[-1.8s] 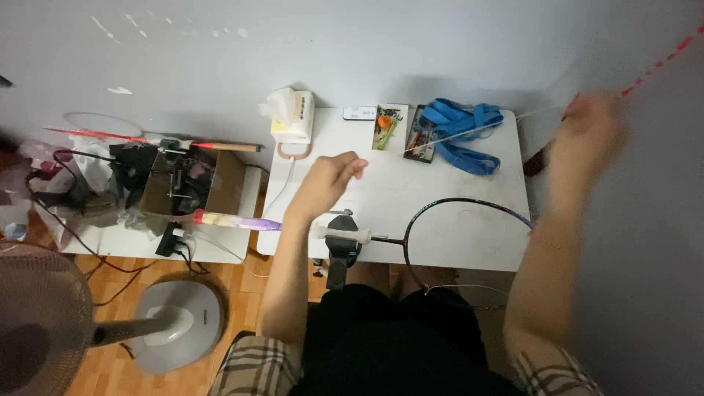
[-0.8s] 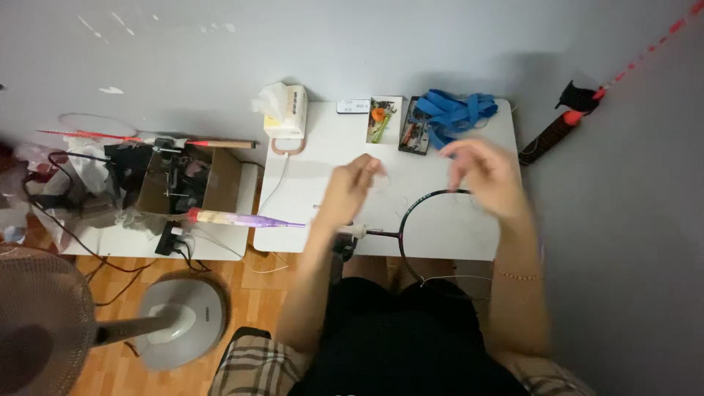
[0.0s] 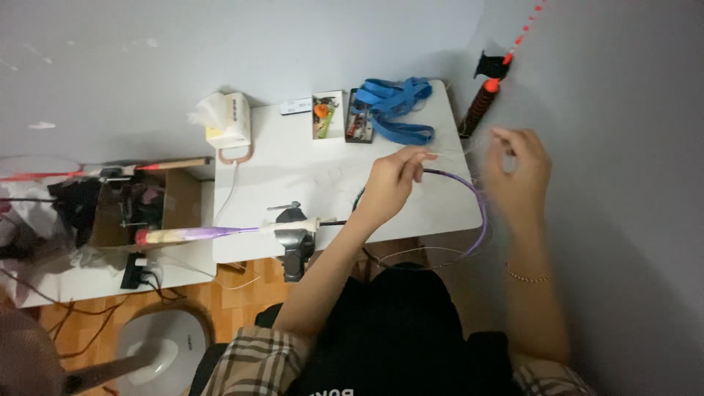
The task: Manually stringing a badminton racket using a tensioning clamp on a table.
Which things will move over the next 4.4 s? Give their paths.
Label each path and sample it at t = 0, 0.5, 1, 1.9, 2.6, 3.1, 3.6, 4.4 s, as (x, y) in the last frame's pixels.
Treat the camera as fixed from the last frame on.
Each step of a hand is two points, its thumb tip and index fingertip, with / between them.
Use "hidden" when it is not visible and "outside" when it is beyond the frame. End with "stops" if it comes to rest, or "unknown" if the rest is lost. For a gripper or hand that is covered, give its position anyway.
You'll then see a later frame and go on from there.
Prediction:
thin white racket string: (462, 153) (488, 205) (485, 243) (480, 249) (478, 248) (436, 228) (451, 228) (470, 223)
left hand: (421, 157)/(433, 154) (488, 202)/(490, 211) (469, 239)/(466, 235) (474, 245)/(475, 244) (473, 244)/(473, 241) (429, 228)/(431, 228) (419, 221)/(424, 219) (464, 233)/(467, 224)
right hand: (495, 141)/(493, 131) (492, 210)/(486, 190) (488, 253)/(489, 245) (484, 258)/(486, 259) (480, 255)/(479, 254) (436, 234)/(442, 220) (475, 230)/(477, 225) (472, 222)/(476, 220)

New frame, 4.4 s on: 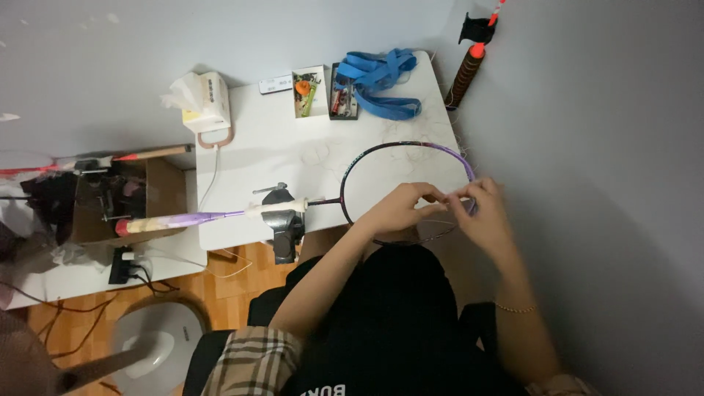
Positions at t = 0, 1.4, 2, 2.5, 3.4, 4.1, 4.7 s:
thin white racket string: (448, 200) (363, 229) (355, 233) (361, 232) stops
left hand: (442, 210)/(444, 201) (358, 241)/(362, 238) (340, 243)/(341, 237) (347, 235)/(349, 231) (360, 246)/(362, 238) stops
right hand: (450, 199)/(454, 196) (360, 218)/(361, 217) (356, 211)/(359, 211) (365, 222)/(368, 222) (365, 225)/(367, 227) (361, 227)/(362, 230) (359, 229)/(361, 230)

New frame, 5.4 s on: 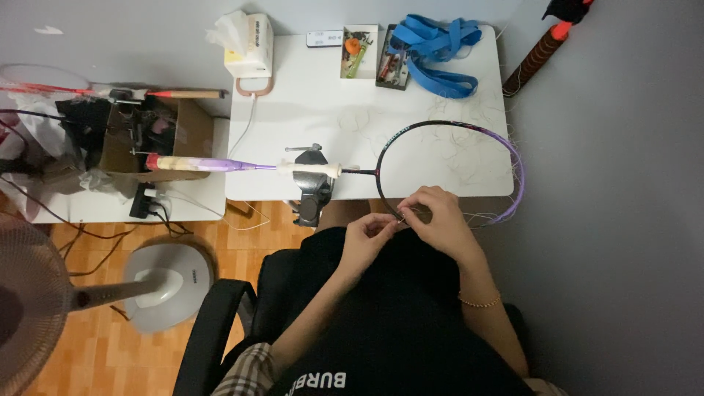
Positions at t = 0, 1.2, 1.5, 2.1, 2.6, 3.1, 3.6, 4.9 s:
thin white racket string: (400, 221) (400, 221) (393, 216) (320, 226) (390, 226) (308, 181) (329, 165) (333, 161)
left hand: (395, 225)/(397, 222) (393, 221)/(395, 222) (372, 212)/(371, 218) (119, 198)/(127, 206) (359, 239)/(372, 247) (123, 86)/(157, 101) (322, 156)/(320, 155) (263, 8)/(278, 25)
right hand: (401, 211)/(404, 211) (398, 214)/(398, 215) (409, 196)/(401, 190) (359, 234)/(363, 233) (292, 327)/(295, 337) (354, 213)/(366, 219) (324, 113)/(323, 130) (351, 185)/(351, 195)

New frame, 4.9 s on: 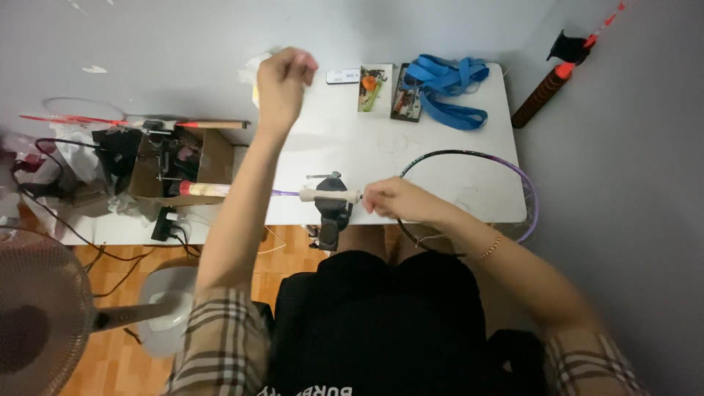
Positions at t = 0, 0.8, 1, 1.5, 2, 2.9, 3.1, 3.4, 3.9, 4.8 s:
thin white racket string: (354, 187) (365, 178) (355, 179) (373, 169) (378, 186) (464, 242) (469, 240) (469, 243) (471, 245) (475, 251)
left hand: (301, 55)/(312, 69) (293, 105)/(303, 107) (277, 56)/(292, 72) (372, 207)/(388, 193) (366, 122)/(378, 119) (400, 238)/(408, 241) (395, 232)/(402, 235) (398, 234)/(406, 238) (391, 235)/(398, 241) (381, 222)/(386, 225)
right hand: (369, 210)/(369, 219) (361, 153)/(363, 142) (382, 218)/(381, 225) (352, 63)/(339, 65) (374, 207)/(384, 216) (523, 253)/(522, 239) (522, 269)/(512, 263) (520, 265)/(514, 262) (531, 297)/(528, 297) (561, 313)/(557, 322)

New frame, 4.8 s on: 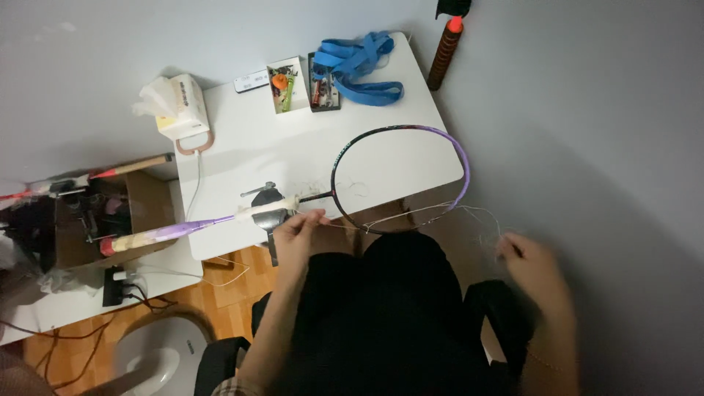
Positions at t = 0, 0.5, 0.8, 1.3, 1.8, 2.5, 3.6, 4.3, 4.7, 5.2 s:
thin white racket string: (411, 211) (405, 209) (383, 211) (332, 217) (293, 164) (277, 191) (286, 175) (293, 166) (272, 146) (280, 153)
left hand: (315, 213)/(322, 214) (299, 202)/(306, 202) (228, 109)/(241, 112) (251, 106)/(255, 110) (305, 185)/(308, 166) (160, 110)/(175, 114) outside/(146, 15) (252, 143)/(262, 144) (179, 71)/(199, 68) (230, 162)/(247, 155)
right hand: (503, 243)/(503, 252) (487, 236)/(487, 225) (421, 187)/(426, 174) (259, 230)/(265, 235) (211, 21)/(204, 14) (317, 219)/(326, 229) (290, 196)/(301, 209) (278, 138)/(279, 128) (285, 137)/(295, 143) (274, 134)/(255, 102)

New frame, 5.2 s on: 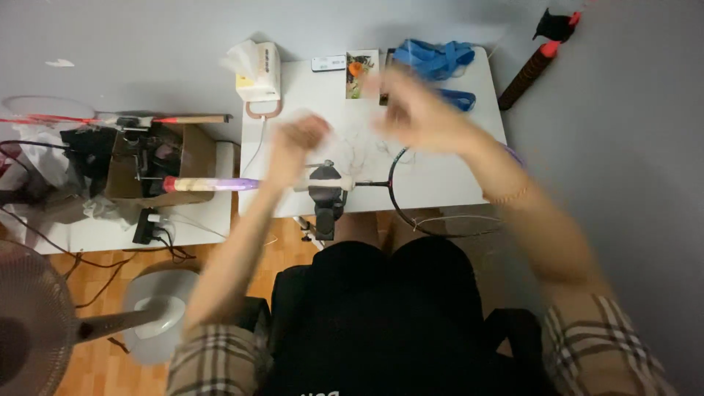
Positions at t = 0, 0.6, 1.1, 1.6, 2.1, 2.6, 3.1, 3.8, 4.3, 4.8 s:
thin white racket string: (361, 148) (382, 167) (400, 167) (367, 191) (388, 161) (387, 205) (367, 165) (452, 227) (457, 228) (443, 231)
left hand: (308, 144)/(325, 142) (384, 197)/(397, 183) (397, 162)/(398, 171) (246, 132)/(253, 140) (399, 198)/(401, 174) (307, 180)/(306, 177) (272, 149)/(289, 156) (386, 213)/(389, 227) (380, 213)/(386, 227) (351, 211)/(359, 219)
right hand: (368, 129)/(359, 96) (409, 15)/(421, 8) (399, 152)/(385, 142) (374, 212)/(370, 214) (410, 6)/(415, 39) (407, 213)/(400, 207) (363, 143)/(367, 155) (529, 137)/(546, 126) (529, 255)/(523, 257) (514, 280)/(511, 287)

